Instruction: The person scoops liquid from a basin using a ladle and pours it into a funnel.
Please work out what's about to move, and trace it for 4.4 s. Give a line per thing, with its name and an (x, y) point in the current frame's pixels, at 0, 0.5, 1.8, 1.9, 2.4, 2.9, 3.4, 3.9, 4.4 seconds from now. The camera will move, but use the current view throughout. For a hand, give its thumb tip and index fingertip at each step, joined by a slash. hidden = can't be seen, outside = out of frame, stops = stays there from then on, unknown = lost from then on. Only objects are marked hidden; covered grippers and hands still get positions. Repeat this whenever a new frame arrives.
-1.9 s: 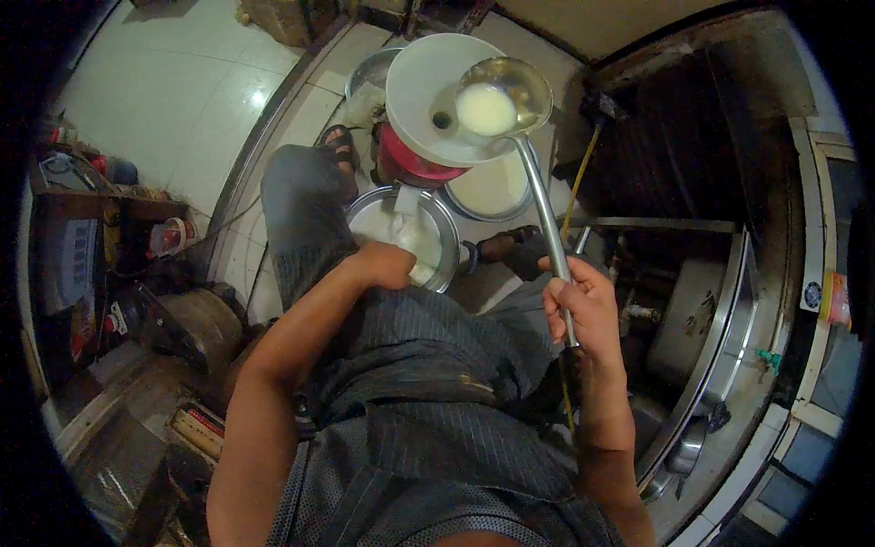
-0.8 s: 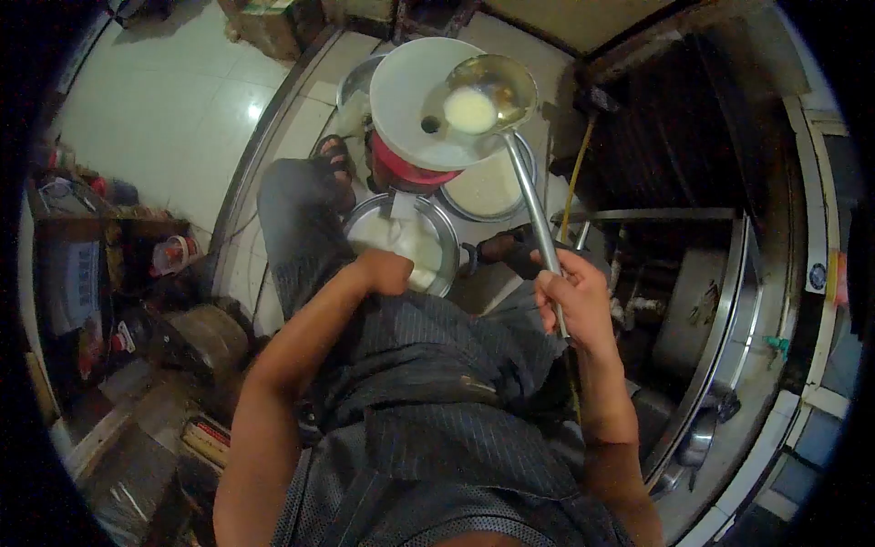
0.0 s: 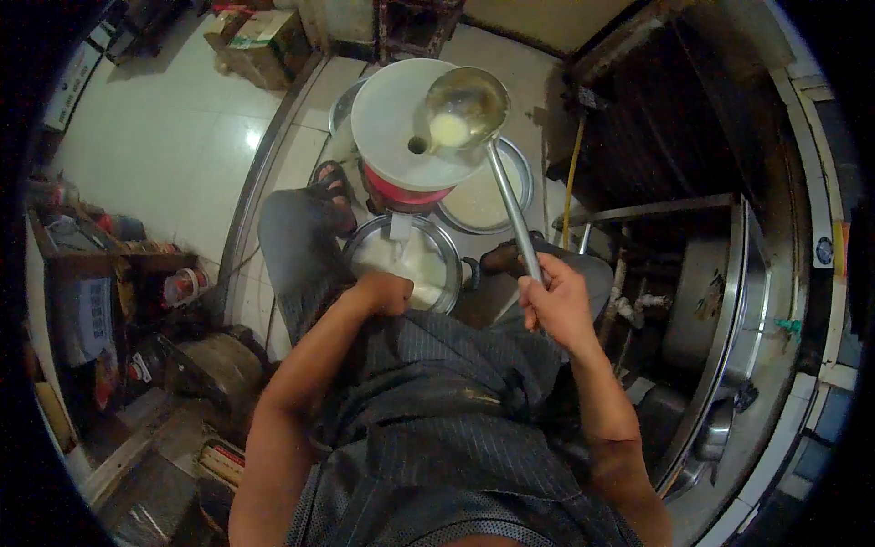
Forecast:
long-handled steel ladle: (483, 133) (468, 140) (495, 196) (493, 192) (510, 180) (547, 176) (568, 135) (475, 138) (462, 161)
right hand: (522, 282)/(519, 263) (521, 293)/(531, 262) (482, 236)/(482, 245) (487, 233)/(488, 241) (509, 237)/(509, 245) (562, 251)/(555, 255) (621, 253)/(601, 257) (578, 281)/(551, 276) (543, 294)/(527, 287)

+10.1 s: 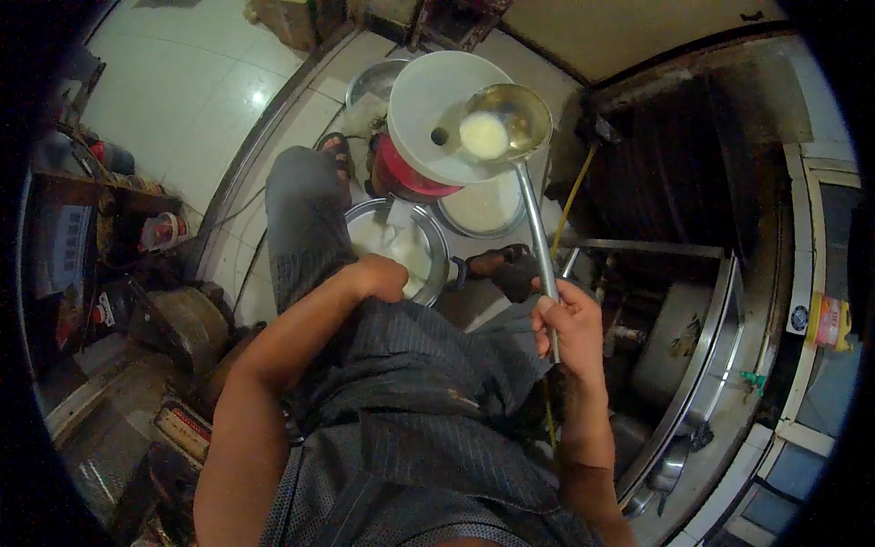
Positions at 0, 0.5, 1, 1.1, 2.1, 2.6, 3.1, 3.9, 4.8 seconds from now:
long-handled steel ladle: (517, 153) (517, 152) (515, 152) (517, 153) (558, 187) (506, 215) (494, 205) (565, 190) (539, 138)
right hand: (542, 300)/(535, 286) (539, 298)/(534, 283) (533, 299)/(532, 283) (532, 299)/(532, 283) (526, 253)/(529, 248) (494, 253)/(498, 255) (482, 247)/(482, 258) (569, 263)/(557, 261) (603, 302)/(577, 290)

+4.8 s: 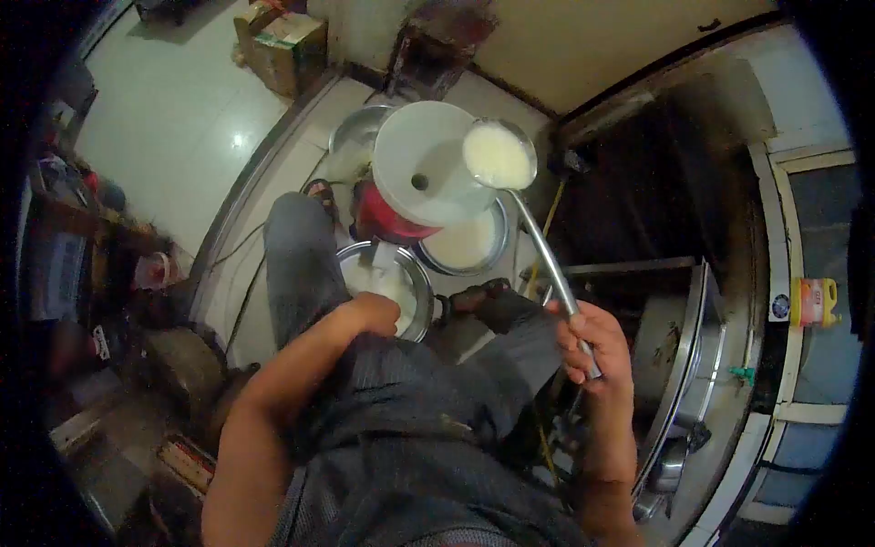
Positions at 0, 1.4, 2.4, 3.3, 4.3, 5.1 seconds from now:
long-handled steel ladle: (509, 181) (484, 202) (532, 228) (537, 222) (492, 187) (492, 184)
right hand: (576, 316)/(552, 310) (530, 331)/(518, 317) (529, 332)/(520, 332) (522, 329)/(519, 336) (518, 325)/(510, 310) (515, 325)/(512, 311)

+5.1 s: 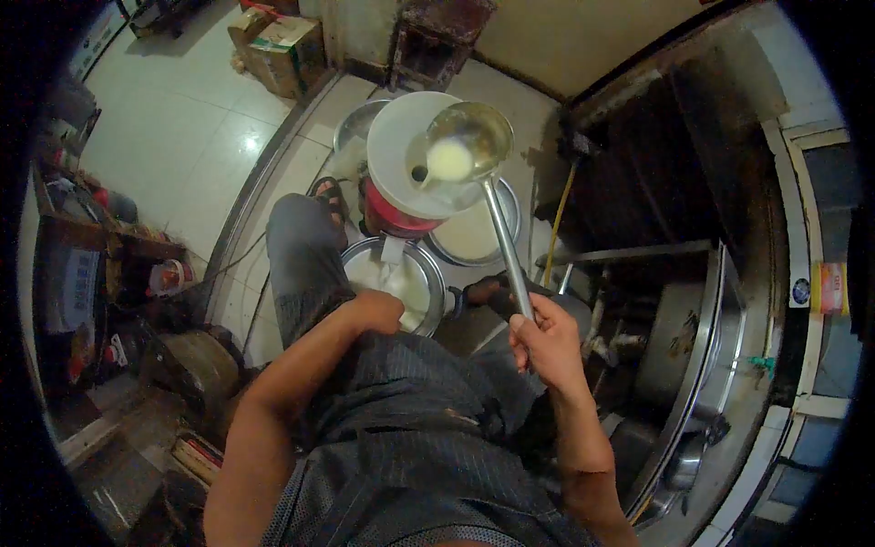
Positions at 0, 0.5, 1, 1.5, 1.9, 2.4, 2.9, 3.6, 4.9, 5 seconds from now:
long-handled steel ladle: (483, 171) (479, 171) (552, 175) (507, 219) (484, 226) (490, 213) (529, 211) (548, 159) (474, 190) (474, 190)
right hand: (513, 318)/(511, 303) (508, 325)/(519, 298) (521, 286)/(523, 280) (490, 266)/(496, 268) (479, 267)/(482, 273) (487, 265)/(487, 272) (539, 272)/(531, 277) (610, 288)/(588, 292) (539, 317)/(526, 316) (539, 319)/(525, 317)

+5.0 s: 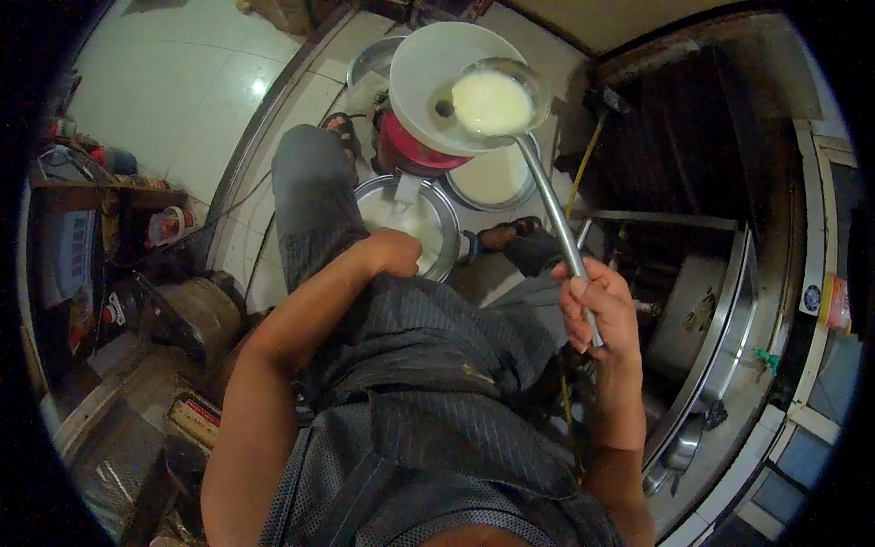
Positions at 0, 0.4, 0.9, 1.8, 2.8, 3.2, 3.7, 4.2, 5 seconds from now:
right hand: (576, 278)/(559, 274) (574, 278)/(556, 273) (570, 280)/(556, 275) (570, 277)/(557, 273) (569, 277)/(556, 272) (565, 276)/(555, 268) (564, 276)/(554, 267) (560, 273)/(552, 265) (551, 269)/(549, 258)

